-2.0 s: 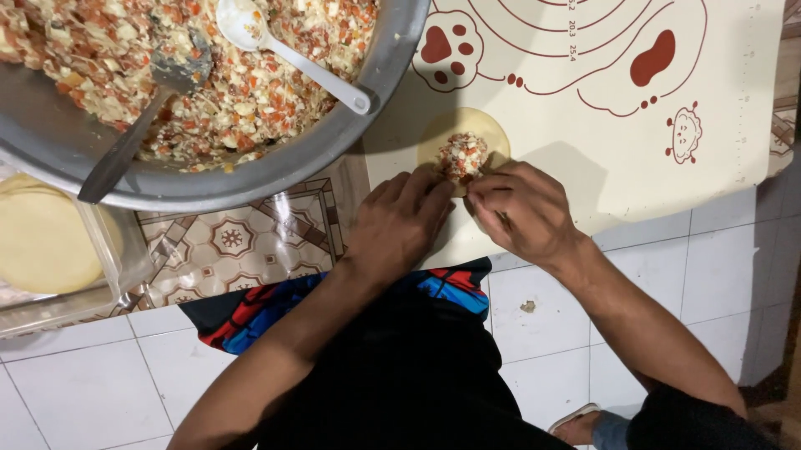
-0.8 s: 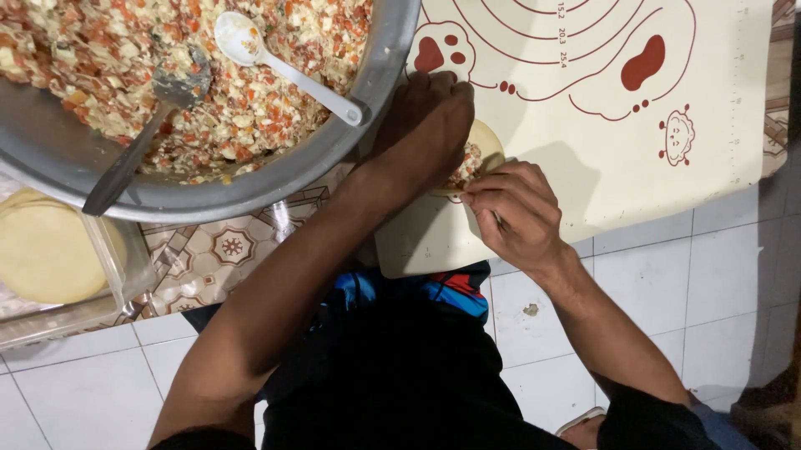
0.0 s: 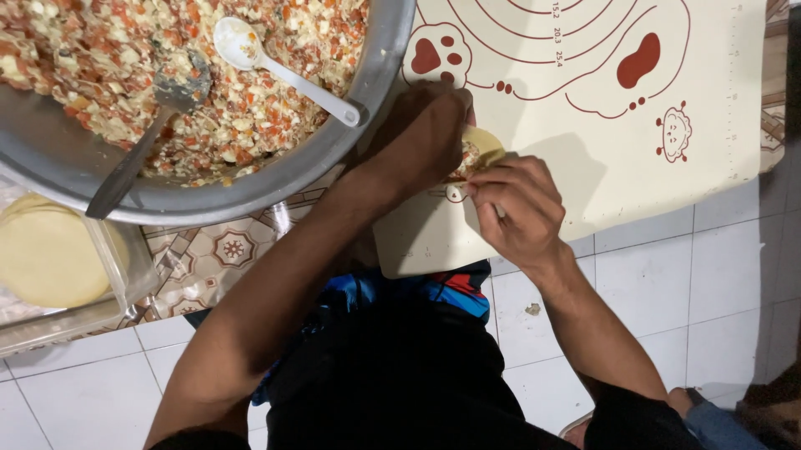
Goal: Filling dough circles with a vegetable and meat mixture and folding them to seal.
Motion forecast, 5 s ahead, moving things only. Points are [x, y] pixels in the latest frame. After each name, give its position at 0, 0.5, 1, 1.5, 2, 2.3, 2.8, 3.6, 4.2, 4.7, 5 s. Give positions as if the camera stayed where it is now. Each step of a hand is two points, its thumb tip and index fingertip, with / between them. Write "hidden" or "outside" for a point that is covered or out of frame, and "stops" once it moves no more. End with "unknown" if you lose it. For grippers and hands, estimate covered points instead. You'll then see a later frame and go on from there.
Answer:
yellow dough circle with filling: [477, 154] [473, 149] [471, 148] [469, 151] [474, 160] [466, 161] [467, 160] [464, 162] [469, 164] [482, 140] [514, 30]
left hand: [438, 132]/[453, 142] [461, 133]/[461, 151] [462, 132]/[461, 152] [458, 152]/[464, 139] [459, 156]/[462, 150] [453, 151]/[451, 154] [453, 153]/[451, 149] [453, 144]/[453, 141] [447, 186]/[449, 145] [459, 170]/[455, 114] [427, 161]/[418, 113]
right hand: [472, 178]/[476, 202] [488, 143]/[484, 173] [479, 133]/[486, 146] [468, 136]/[484, 144] [479, 144]/[493, 152] [467, 144]/[482, 143] [465, 141]/[478, 141] [462, 142]/[472, 142] [461, 184]/[460, 136] [477, 161]/[488, 118] [504, 54]/[530, 8]

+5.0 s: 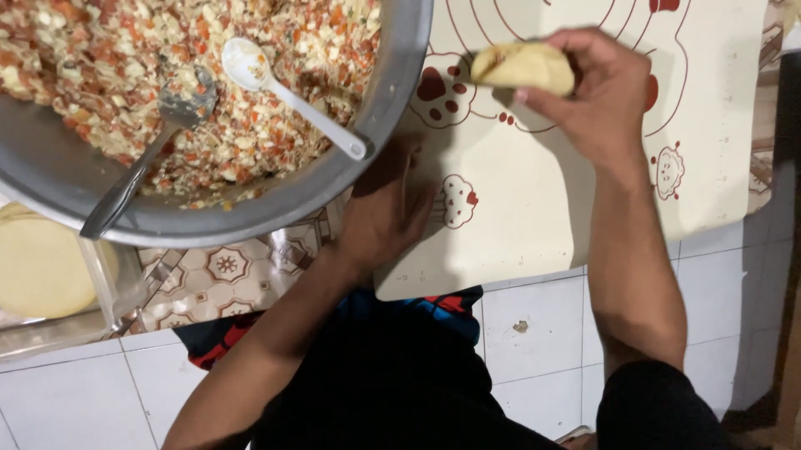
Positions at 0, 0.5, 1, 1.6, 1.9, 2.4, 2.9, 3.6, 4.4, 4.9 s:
yellow dough circle with filling: [523, 67] outside outside hidden hidden hidden hidden hidden hidden hidden
left hand: [431, 189]/[425, 142] [431, 184]/[419, 138] [429, 197]/[425, 171] [91, 359]/[79, 352] outside outside outside outside outside [21, 286]/[31, 280]
right hand: [512, 89]/[540, 48] outside outside [61, 216]/[46, 188] outside [71, 266]/[0, 232] [62, 270]/outside [77, 264]/outside [49, 251]/outside [29, 257]/outside

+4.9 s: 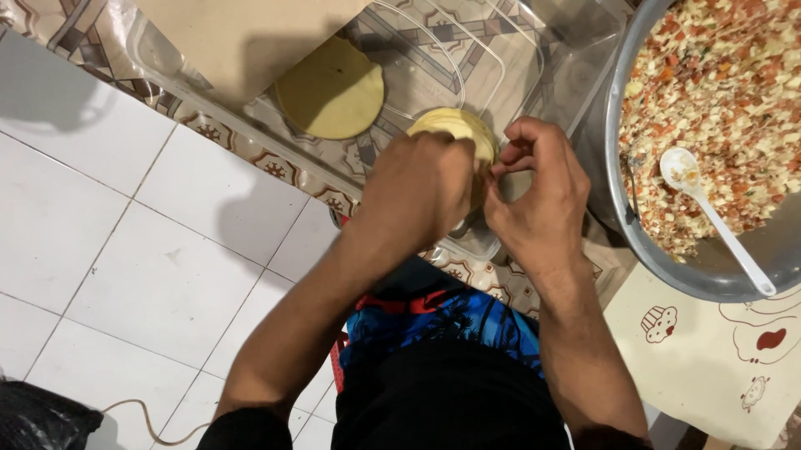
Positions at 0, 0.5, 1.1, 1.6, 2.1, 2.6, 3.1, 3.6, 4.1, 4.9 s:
yellow dough circle: [461, 148] [461, 148] [471, 164] [476, 165] [451, 171] [454, 177] [552, 296] [649, 357] [672, 345] [681, 333]
left hand: [463, 182]/[459, 179] [482, 156]/[467, 152] [485, 162]/[463, 168] [465, 171]/[450, 176] [427, 161]/[438, 139] [436, 184]/[449, 161] [566, 302]/[552, 281] [664, 355]/[685, 334] [683, 351]/[720, 332] [679, 339]/[724, 311]
right hand: [497, 173]/[509, 133] [491, 181]/[513, 171] [508, 170]/[516, 149] [488, 211]/[498, 162] [468, 190]/[487, 161] [477, 185]/[500, 174] [591, 309]/[623, 276] [640, 365]/[641, 350] [681, 350]/[679, 327] [683, 350]/[695, 332]

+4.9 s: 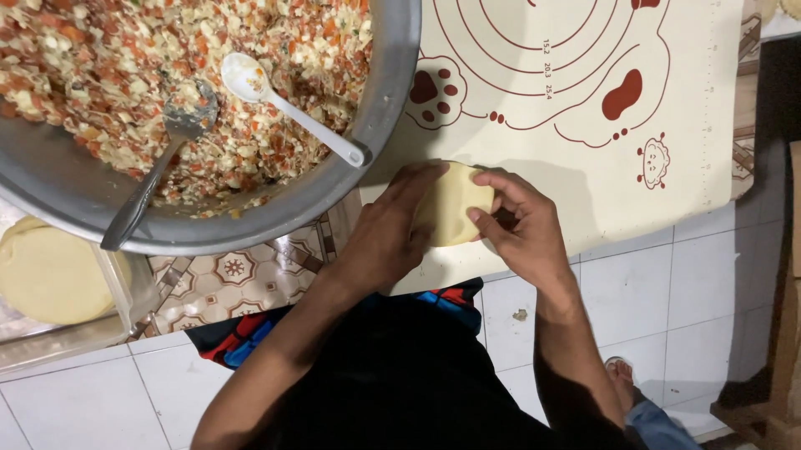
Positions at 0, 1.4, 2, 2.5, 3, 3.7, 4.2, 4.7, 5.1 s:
white plastic spoon: [289, 109] [289, 109] [289, 109] [293, 77] [305, 37] outside [309, 31] [325, 60] [320, 79]
metal fork: [161, 162] [161, 162] [161, 162] [167, 128] [120, 121] [122, 74] [185, 40] [159, 83] [186, 106]
left hand: [426, 226]/[447, 162] [442, 238]/[450, 189] [238, 207]/[224, 197] [127, 170]/[135, 185] [61, 163]/[77, 171] [72, 134]/[58, 102] [140, 97]/[138, 73] [111, 144]/[114, 130] [129, 170]/[137, 157]
right hand: [479, 214]/[479, 186] [448, 244]/[459, 192] [420, 194]/[435, 170] [370, 80]/[326, 72] outside [411, 1]/outside [380, 48]/[341, 17] [402, 52]/[356, 41] [396, 61]/[353, 76]

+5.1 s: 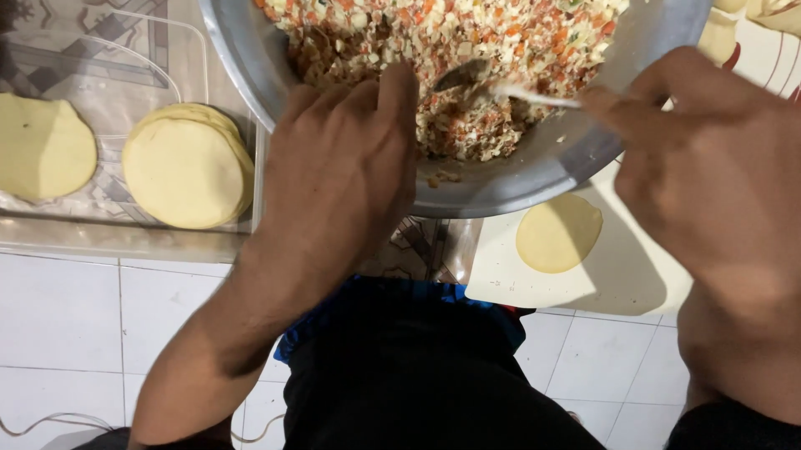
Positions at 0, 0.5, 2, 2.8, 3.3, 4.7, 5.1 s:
white plastic spoon: [538, 98] [536, 97] [533, 121] [591, 109] [645, 138] [628, 269] [633, 273]
metal fork: [441, 84] [422, 86] [408, 112] [428, 128] [524, 183] [570, 247] [556, 254]
left hand: [378, 127]/[394, 118] [374, 125]/[381, 127] [362, 137]/[364, 144] [387, 148]/[377, 150] [487, 187]/[470, 191] [520, 263]/[514, 279] [511, 276]/[503, 286]
right hand: [649, 117]/[590, 111] [664, 117]/[580, 87] [581, 116]/[558, 98] [658, 118]/[632, 103] [716, 160]/[693, 137] [668, 288]/[653, 274] [668, 291]/[654, 275]

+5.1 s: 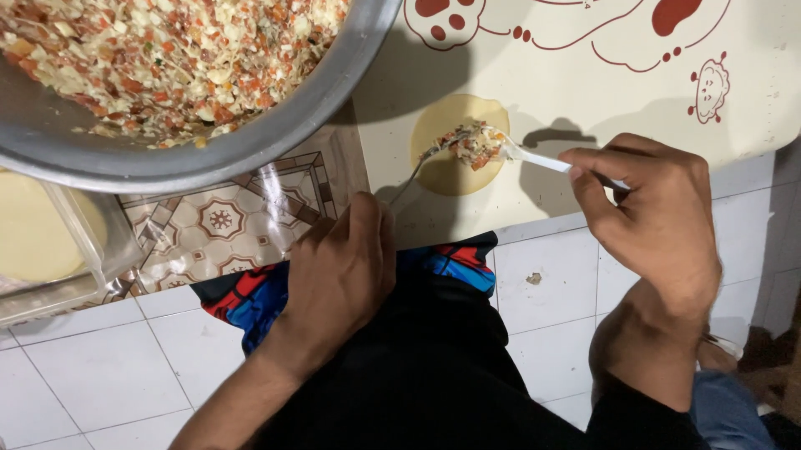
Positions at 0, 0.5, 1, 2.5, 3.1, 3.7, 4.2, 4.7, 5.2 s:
white plastic spoon: [541, 160] [525, 156] [522, 153] [521, 176] [546, 168] [538, 167] [554, 159] [596, 80] outside
metal fork: [414, 172] [419, 175] [426, 173] [429, 152] [415, 155] [415, 173] [405, 173] [327, 134] [94, 85]
left hand: [380, 215]/[371, 230] [383, 218]/[387, 228] [380, 225]/[400, 200] [389, 196]/[391, 187] [386, 188]/[371, 185] [383, 210]/[379, 196] [373, 209]/[366, 205] [267, 230]/[255, 234] [68, 129]/[33, 149]
right hand: [580, 166]/[560, 154] [581, 171]/[547, 154] [572, 167]/[546, 158] [573, 191]/[561, 182] [584, 186]/[579, 170] [571, 182]/[564, 167] [587, 179]/[585, 162] [631, 118]/[639, 87] outside

